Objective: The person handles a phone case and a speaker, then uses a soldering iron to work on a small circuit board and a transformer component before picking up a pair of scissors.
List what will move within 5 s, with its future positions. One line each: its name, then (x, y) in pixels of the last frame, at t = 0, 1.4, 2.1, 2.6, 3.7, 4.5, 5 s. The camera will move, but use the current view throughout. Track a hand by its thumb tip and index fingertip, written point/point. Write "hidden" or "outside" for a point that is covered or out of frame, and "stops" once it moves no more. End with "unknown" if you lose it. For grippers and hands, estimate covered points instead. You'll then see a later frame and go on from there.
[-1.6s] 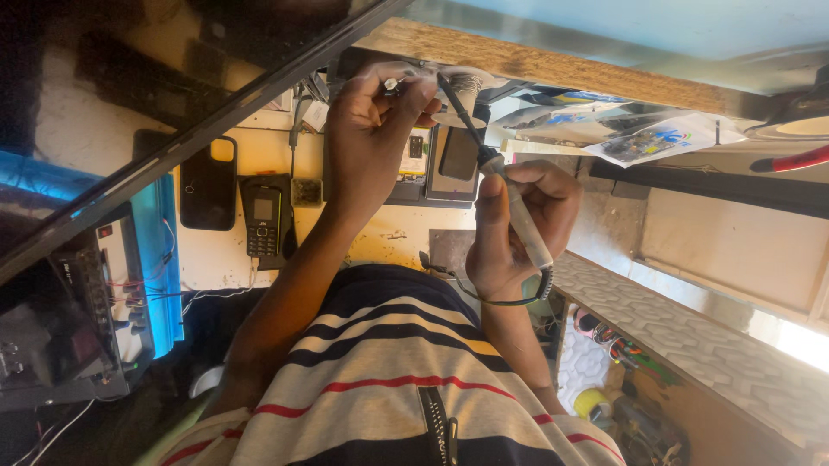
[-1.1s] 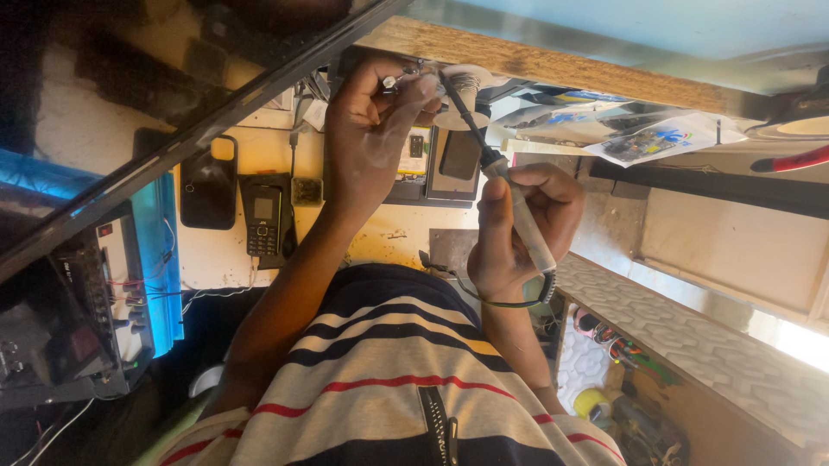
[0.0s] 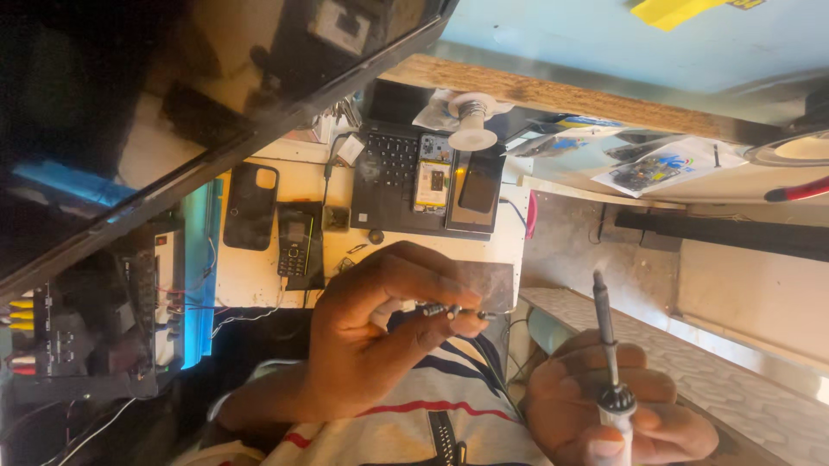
white-handled soldering iron: (617, 401) outside outside outside (610, 450) (611, 453) (626, 460)
small circuit assembly with capacitors: (451, 312) outside (480, 458) (481, 449) outside outside outside
left hand: (449, 319)/(454, 294) (462, 430)/(496, 446) (464, 425)/(494, 435) (469, 417)/(495, 426) outside outside outside
right hand: (614, 443)/(649, 417) outside outside outside (660, 457)/(638, 435) outside/(637, 443) outside/(650, 444)

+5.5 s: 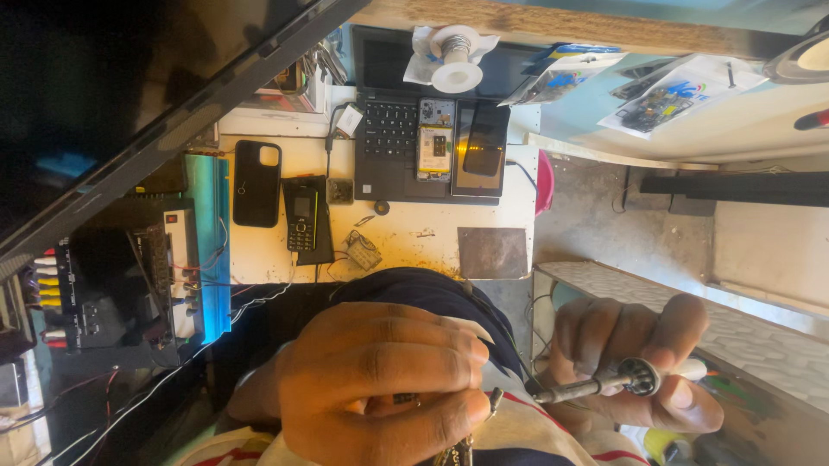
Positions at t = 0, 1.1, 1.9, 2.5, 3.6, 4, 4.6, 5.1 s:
white-handled soldering iron: (635, 377) (631, 350) (587, 284) (598, 292) outside outside outside outside
small circuit assembly with capacitors: (427, 399) (436, 298) (477, 327) (479, 339) (304, 450) outside outside outside
left hand: (474, 421)/(475, 400) (463, 351)/(453, 285) (487, 357)/(468, 301) (483, 355)/(484, 299) outside outside outside outside
right hand: (687, 392)/(659, 358) (676, 372)/(654, 345) (527, 340)/(591, 308) (529, 334)/(599, 303) (313, 398)/(308, 352) outside outside (77, 396)/(72, 393)

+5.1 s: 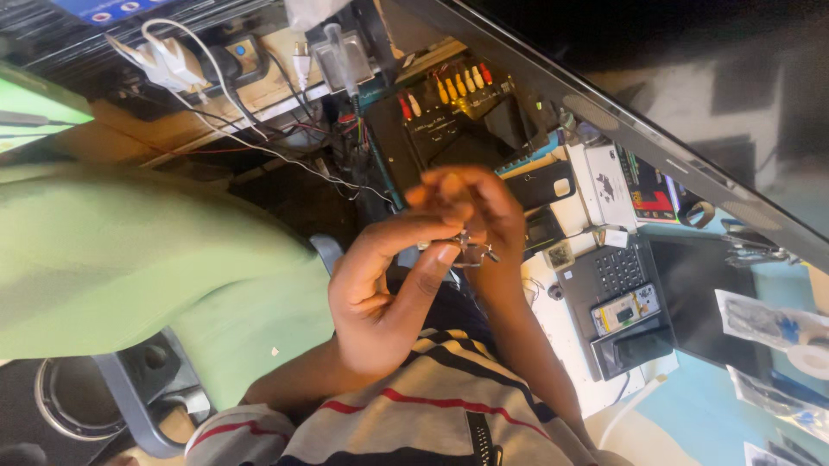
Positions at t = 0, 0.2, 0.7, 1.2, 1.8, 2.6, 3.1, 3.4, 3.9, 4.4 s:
small circuit assembly with capacitors: (464, 246) (489, 244) (561, 219) (581, 239) (640, 267) (650, 287) (626, 274) (574, 229) (537, 211) (535, 214)
small transformer with label and wires: hidden hidden hidden hidden hidden hidden hidden hidden (518, 281) (531, 293)
left hand: (445, 254)/(446, 226) (471, 236)/(467, 219) (531, 227)/(531, 205) (564, 250)/(569, 223) (620, 279)/(628, 255) (633, 303)/(633, 286) (623, 290)/(618, 270) (562, 243)/(552, 230) (527, 222)/(516, 209) (537, 226)/(531, 211)
right hand: (447, 188)/(435, 177) (532, 231)/(503, 215) (591, 245)/(579, 236) (609, 240)/(610, 229) (663, 273)/(664, 267) (687, 294)/(676, 288) (657, 296)/(650, 277) (531, 242)/(538, 225) (514, 294)/(526, 265) (520, 303)/(540, 279)

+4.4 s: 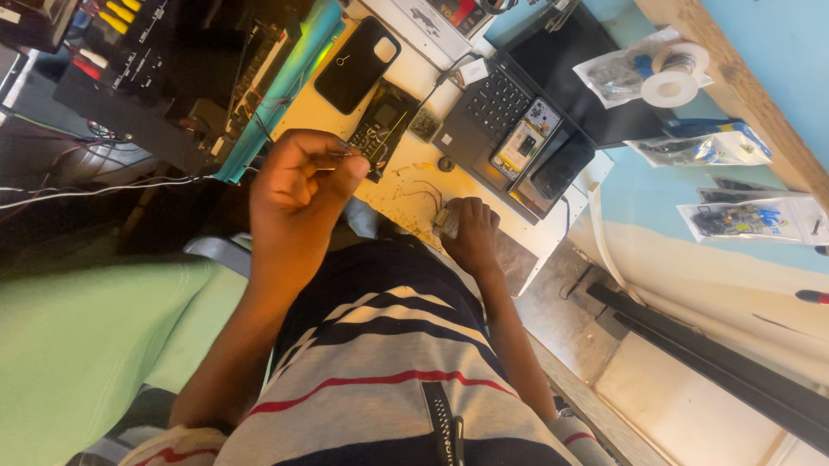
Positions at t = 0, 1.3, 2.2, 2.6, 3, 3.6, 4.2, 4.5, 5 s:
small circuit assembly with capacitors: (350, 153) (458, 166) (383, 182) (395, 192) (387, 196) (377, 189) (417, 180) (419, 182) (418, 187)
left hand: (356, 166)/(345, 151) (438, 185)/(453, 170) (380, 187)/(381, 181) (396, 194)/(397, 188) (388, 197)/(389, 191) (380, 187)/(383, 180) (414, 170)/(422, 168) (417, 179)/(422, 173) (418, 181)/(414, 174)
right hand: (443, 235)/(451, 204) (496, 176)/(492, 178) (483, 179)/(478, 170) (467, 211)/(473, 218) (473, 198)/(480, 189) (417, 195)/(415, 186) (430, 197)/(428, 185) stops

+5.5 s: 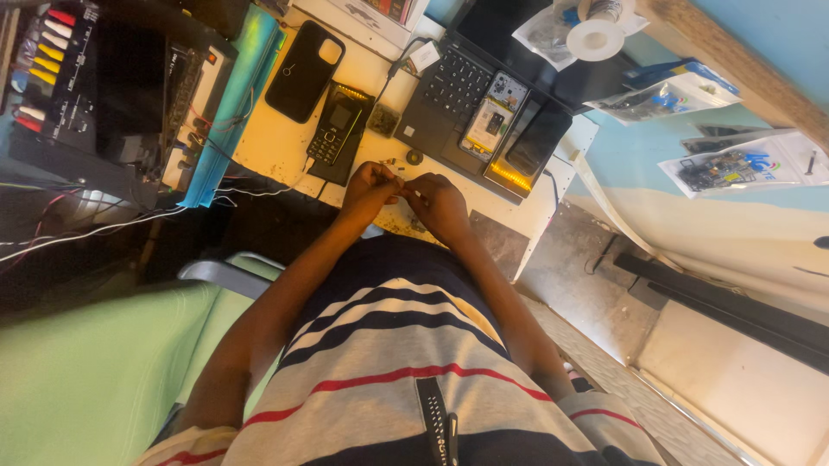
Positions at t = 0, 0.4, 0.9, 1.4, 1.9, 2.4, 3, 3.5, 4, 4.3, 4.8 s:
small circuit assembly with capacitors: (395, 186) (400, 187) (398, 182) (394, 181) (396, 176) (403, 166) (382, 174) (347, 195) (387, 259) (400, 264) (418, 262)
small transformer with label and wires: (413, 210) (413, 210) (413, 210) (413, 210) (419, 213) (426, 200) (312, 228) (169, 297) (262, 338) (289, 334) (300, 326)
left hand: (399, 181)/(390, 176) (398, 185)/(395, 178) (399, 188)/(399, 175) (401, 185)/(401, 177) (399, 182)/(398, 174) (408, 177)/(404, 168) (390, 195)/(378, 172) (352, 219)/(341, 198) (385, 280)/(382, 258) (403, 288)/(404, 263) (406, 289)/(409, 263)
right hand: (404, 194)/(405, 188) (408, 196)/(407, 189) (408, 195)/(406, 188) (407, 195)/(408, 188) (420, 235)/(424, 187) (420, 217)/(440, 187) (390, 255)/(415, 194) (346, 314)/(385, 205) (414, 254)/(416, 238) (420, 261)/(421, 237) (443, 253)/(457, 237)

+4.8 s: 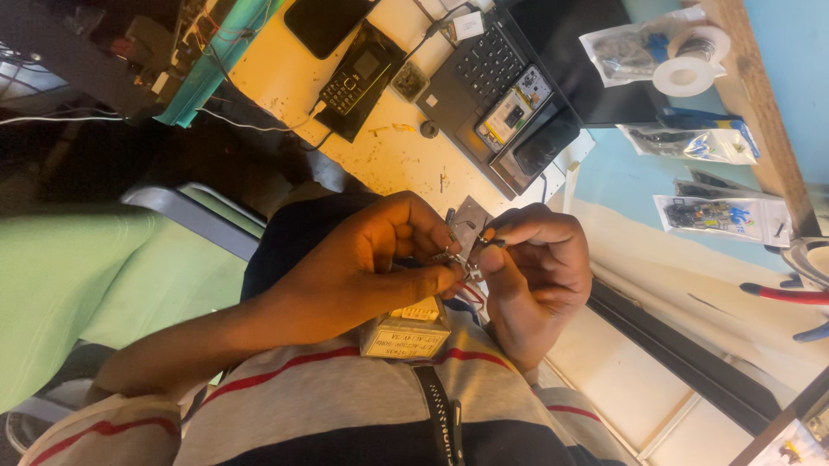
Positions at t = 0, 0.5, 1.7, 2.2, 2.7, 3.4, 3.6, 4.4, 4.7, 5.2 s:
small circuit assembly with capacitors: (466, 255) (494, 251) (391, 162) stops
small transformer with label and wires: (405, 330) (409, 331) (405, 337) (412, 341) (408, 342) (436, 346) (446, 348) (489, 375) (515, 420) outside
left hand: (445, 281)/(449, 252) (450, 291)/(458, 247) (442, 304)/(411, 269) (449, 312)/(417, 277) (447, 327)/(445, 301) (480, 341)/(480, 330) (489, 343)/(486, 337) (519, 381)/(509, 371) (535, 430)/(523, 415) outside
right hand: (490, 250)/(513, 238) (509, 254)/(531, 253) (408, 163)/(414, 157) (475, 337)/(482, 290) (451, 328)/(474, 298) (505, 328)/(503, 310) (525, 317)/(507, 310) (537, 378)/(539, 360) (560, 424)/(561, 410) outside

